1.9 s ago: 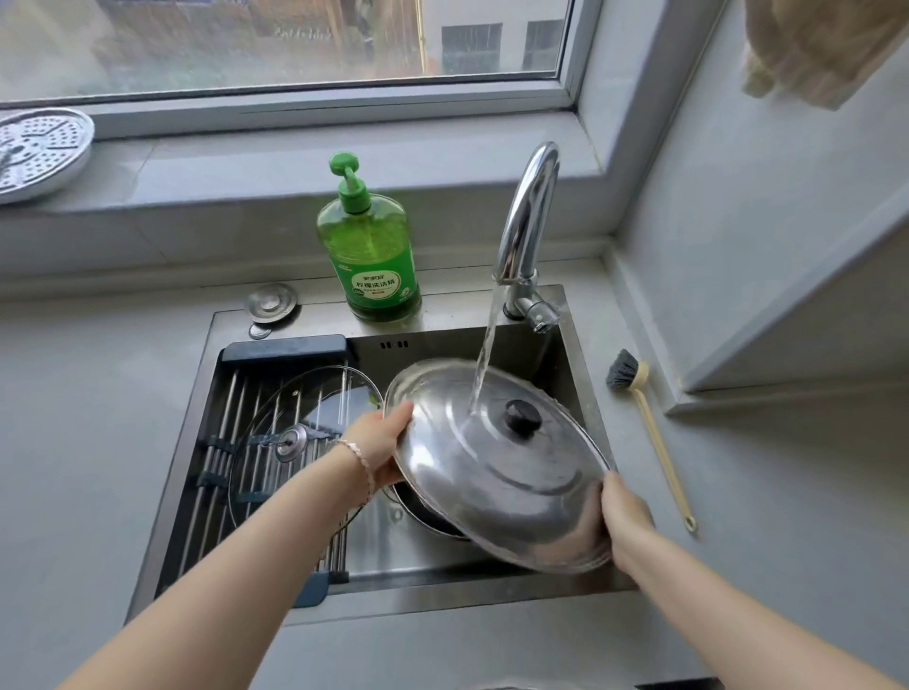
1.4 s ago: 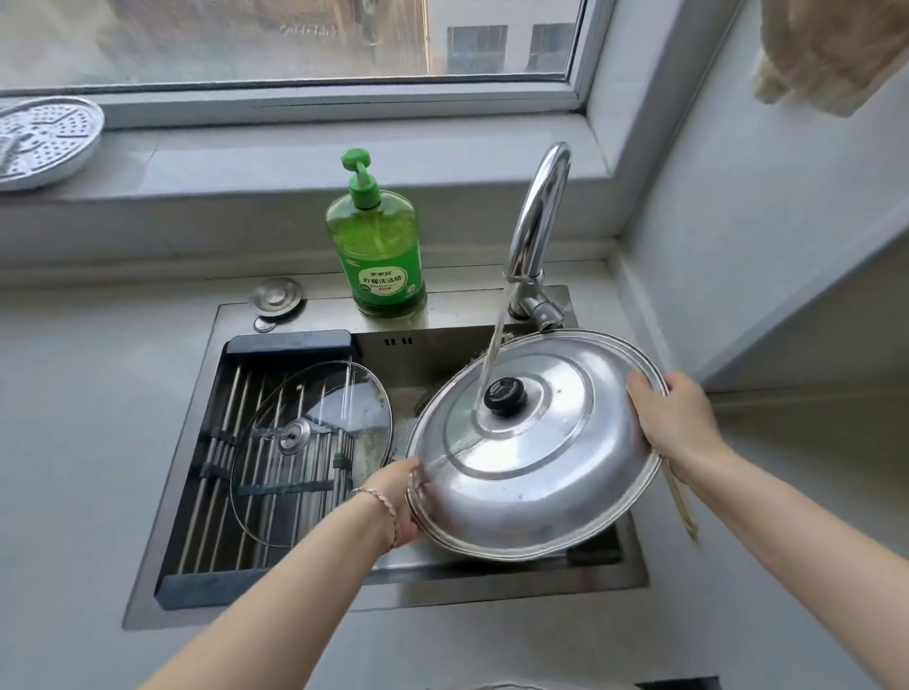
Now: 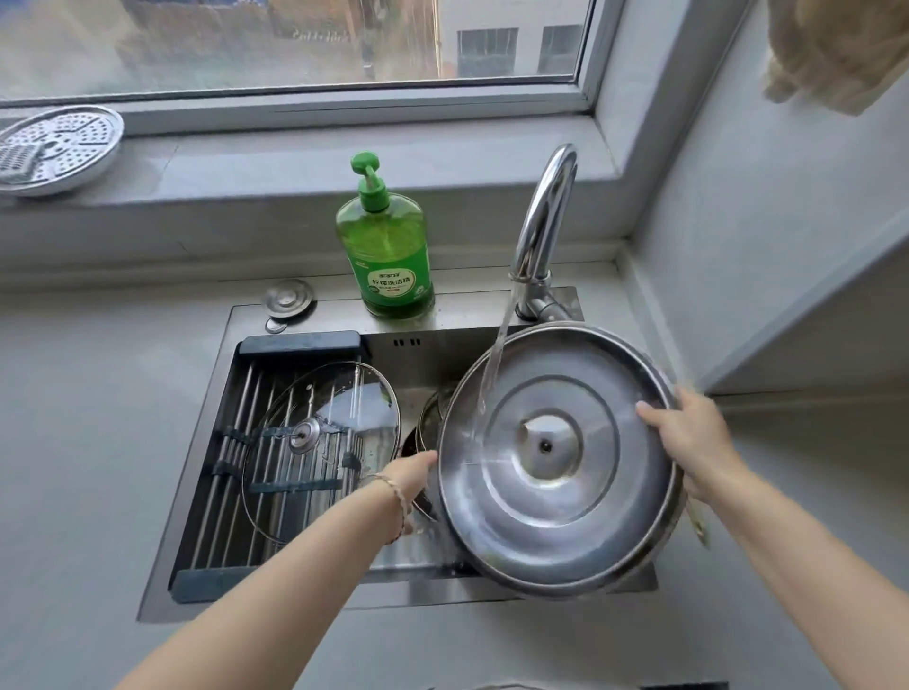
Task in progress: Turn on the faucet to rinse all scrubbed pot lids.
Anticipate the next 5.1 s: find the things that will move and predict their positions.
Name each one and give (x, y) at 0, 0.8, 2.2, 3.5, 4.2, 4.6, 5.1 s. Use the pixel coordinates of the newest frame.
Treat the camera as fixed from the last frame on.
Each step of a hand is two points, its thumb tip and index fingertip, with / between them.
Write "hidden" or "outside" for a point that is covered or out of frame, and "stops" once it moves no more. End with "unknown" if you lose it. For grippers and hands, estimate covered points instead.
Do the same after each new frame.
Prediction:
large steel lid with black knob: (558, 457) (443, 417) (468, 378) (324, 437) stops
glass lid with black knob: (521, 421) (521, 421) (521, 421) (521, 421) (452, 413) (490, 413) (498, 392)
left hand: (437, 454)/(426, 474) (384, 331)/(370, 333) (449, 313)/(443, 316) (204, 489)/(210, 473) (320, 455)/(323, 448) (388, 437)/(400, 433) (485, 400)/(482, 413)
right hand: (639, 401)/(632, 382) (493, 458)/(486, 462) (449, 388)/(472, 405) (366, 379)/(356, 392) (455, 439)/(461, 424) (505, 448)/(508, 443) (511, 457)/(521, 446)

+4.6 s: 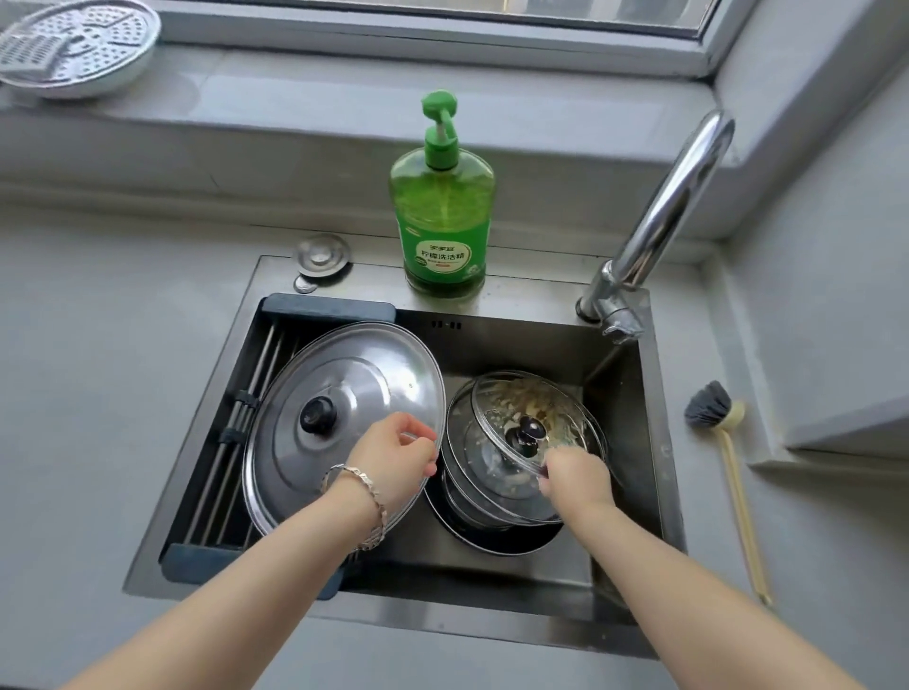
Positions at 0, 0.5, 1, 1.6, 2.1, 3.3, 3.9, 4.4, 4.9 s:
glass lid with black knob: (535, 427) (549, 432) (544, 398) (546, 398) (570, 432) (537, 437) (577, 475) (567, 428) (556, 421)
left hand: (421, 443)/(436, 441) (543, 421)/(537, 436) (507, 401)/(506, 357) (501, 406)/(489, 351) (530, 433)/(520, 370) (475, 437)/(474, 361) (566, 428)/(538, 481) (524, 357)/(562, 396) (495, 354)/(536, 384)
right hand: (542, 464)/(545, 457) (566, 497)/(580, 484) (599, 313)/(598, 340) (616, 337)/(602, 365) (508, 387)/(515, 326) (544, 455)/(581, 437) (620, 467)/(608, 448) (549, 325)/(568, 296) (505, 358)/(506, 298)

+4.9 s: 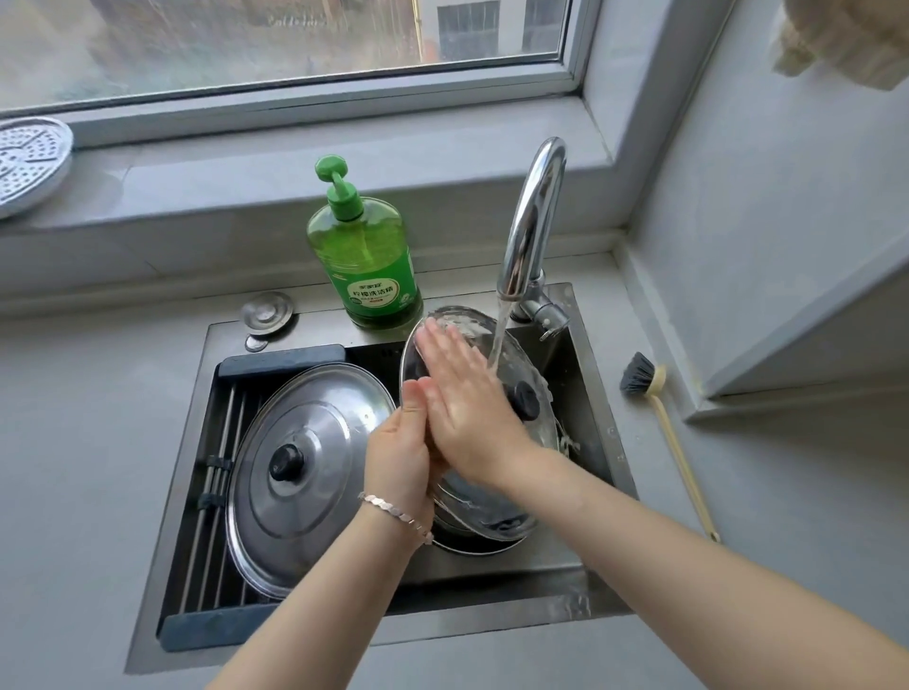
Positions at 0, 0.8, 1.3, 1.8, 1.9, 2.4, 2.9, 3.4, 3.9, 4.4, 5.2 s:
glass lid with black knob: (483, 420) (456, 419) (438, 401) (426, 388) (419, 401) (457, 438) (513, 446) (497, 412) (485, 452) (509, 467) (306, 467)
left hand: (413, 374)/(454, 393) (362, 382)/(419, 392) (349, 385)/(401, 390) (335, 384)/(389, 390) (326, 391)/(381, 398) (371, 394)/(418, 416) (414, 421)/(449, 437) (384, 366)/(404, 397) (421, 409)/(431, 419) (452, 521)/(472, 485) (190, 451)/(201, 458)
right hand: (419, 376)/(417, 323) (503, 375)/(506, 348) (418, 440)/(463, 374) (451, 421)/(480, 360) (498, 387)/(518, 367) (468, 370)/(477, 391) (580, 376)/(573, 396) (600, 386)/(551, 417) (549, 447)/(544, 428) (580, 414)/(568, 417) (333, 403)/(332, 413)

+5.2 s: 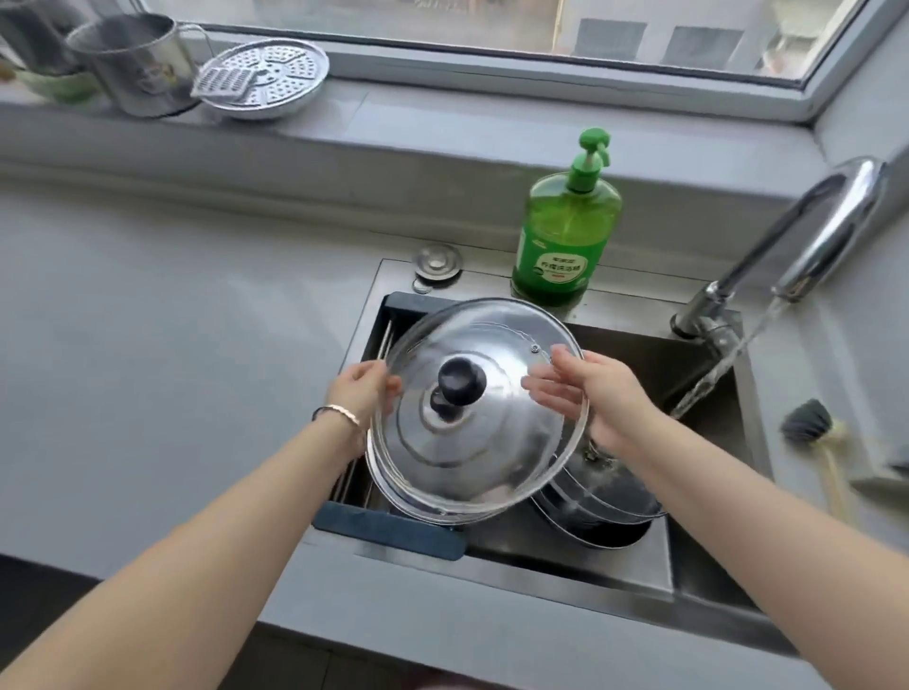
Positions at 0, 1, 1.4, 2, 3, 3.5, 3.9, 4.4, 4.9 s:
glass lid with black knob: (480, 405) (443, 398) stops
glass lid with steel knob: (604, 458) (604, 458) (610, 444) (626, 417) (677, 428) (671, 417) (677, 436) (637, 425) (650, 416)
left hand: (387, 359)/(393, 368) (483, 393)/(484, 373) (538, 417)/(545, 403) (579, 432)/(593, 427) (638, 442)/(641, 362) (634, 444)/(637, 351) (643, 462)/(636, 369) (602, 452)/(602, 363) (620, 411)/(610, 371)
right hand: (547, 353)/(540, 362) (584, 460)/(567, 456) (632, 551)/(631, 520) (630, 467)/(634, 450) (666, 391)/(704, 371) (644, 382)/(660, 331) (628, 382)/(618, 327) (663, 393)/(688, 359) (669, 472)/(638, 421)

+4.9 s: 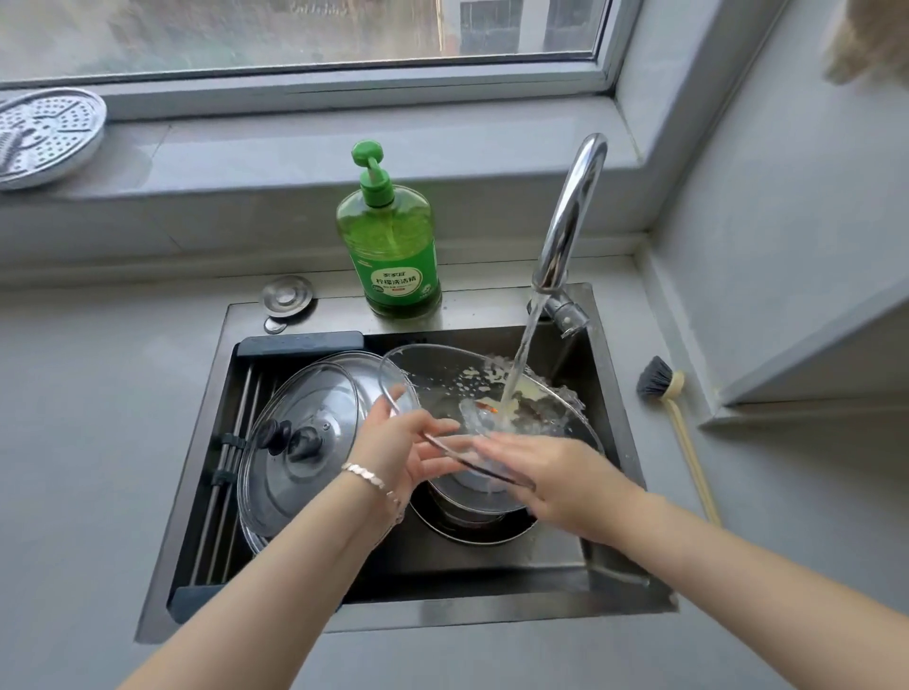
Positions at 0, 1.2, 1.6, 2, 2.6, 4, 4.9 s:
glass lid with steel knob: (490, 418) (518, 422) (516, 426) (580, 430) (495, 425) (469, 403) (525, 403)
left hand: (437, 430)/(428, 389) (486, 409)/(481, 446) (491, 419)/(468, 430) (449, 435)/(448, 457) (376, 397)/(421, 413) (354, 361)/(396, 385) (412, 414)/(440, 437)
right hand: (490, 481)/(465, 432) (547, 388)/(543, 383) (551, 381)/(546, 377) (647, 390)/(637, 382) (560, 399)/(593, 374) (398, 471)/(381, 419) (600, 324)/(610, 314)

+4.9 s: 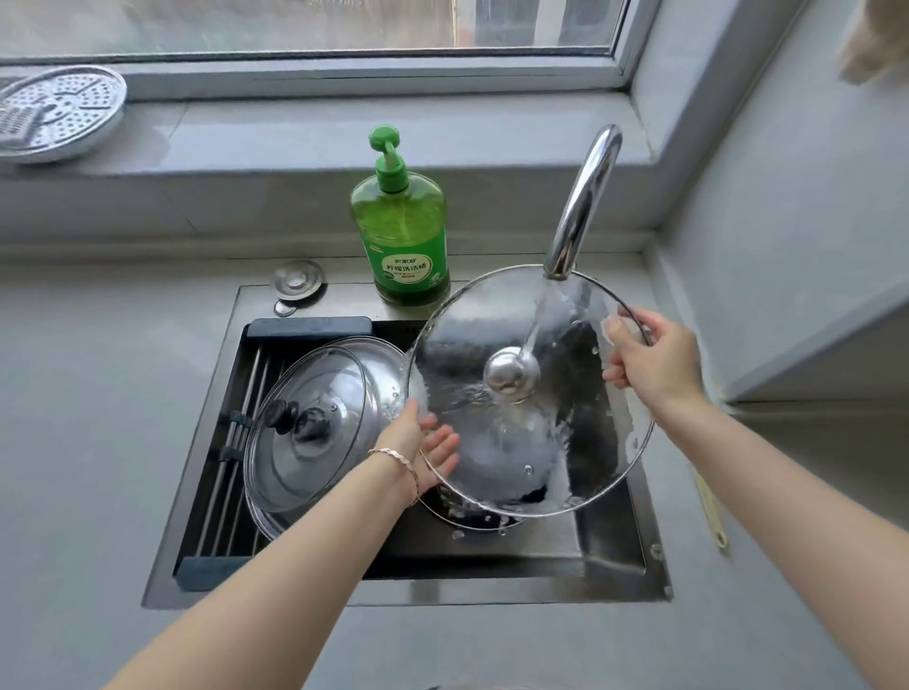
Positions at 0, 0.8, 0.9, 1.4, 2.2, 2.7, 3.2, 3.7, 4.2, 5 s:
glass lid with steel knob: (530, 390) (407, 427) (400, 416) (308, 415) (292, 443) (304, 438) stops
small steel lid with white knob: (490, 455) (490, 455) (490, 455) (490, 455) (490, 455) (483, 436) (483, 412) (543, 426) (482, 420) (441, 364)
left hand: (418, 397)/(444, 421) (376, 325)/(377, 350) (364, 313)/(369, 342) (191, 406)/(201, 427) (260, 416)/(249, 402) (385, 422)/(398, 418) (423, 426)/(441, 430) (514, 389)/(489, 348) (473, 346)/(464, 395) (342, 315)/(388, 350)
right hand: (607, 315)/(617, 306) (441, 461)/(432, 463) (437, 447)/(431, 449) (399, 369)/(404, 371) (365, 419)/(364, 413) (505, 501)/(500, 483) (507, 445)/(516, 437) (531, 376)/(528, 365) (488, 359)/(497, 333) (521, 379)/(521, 352)

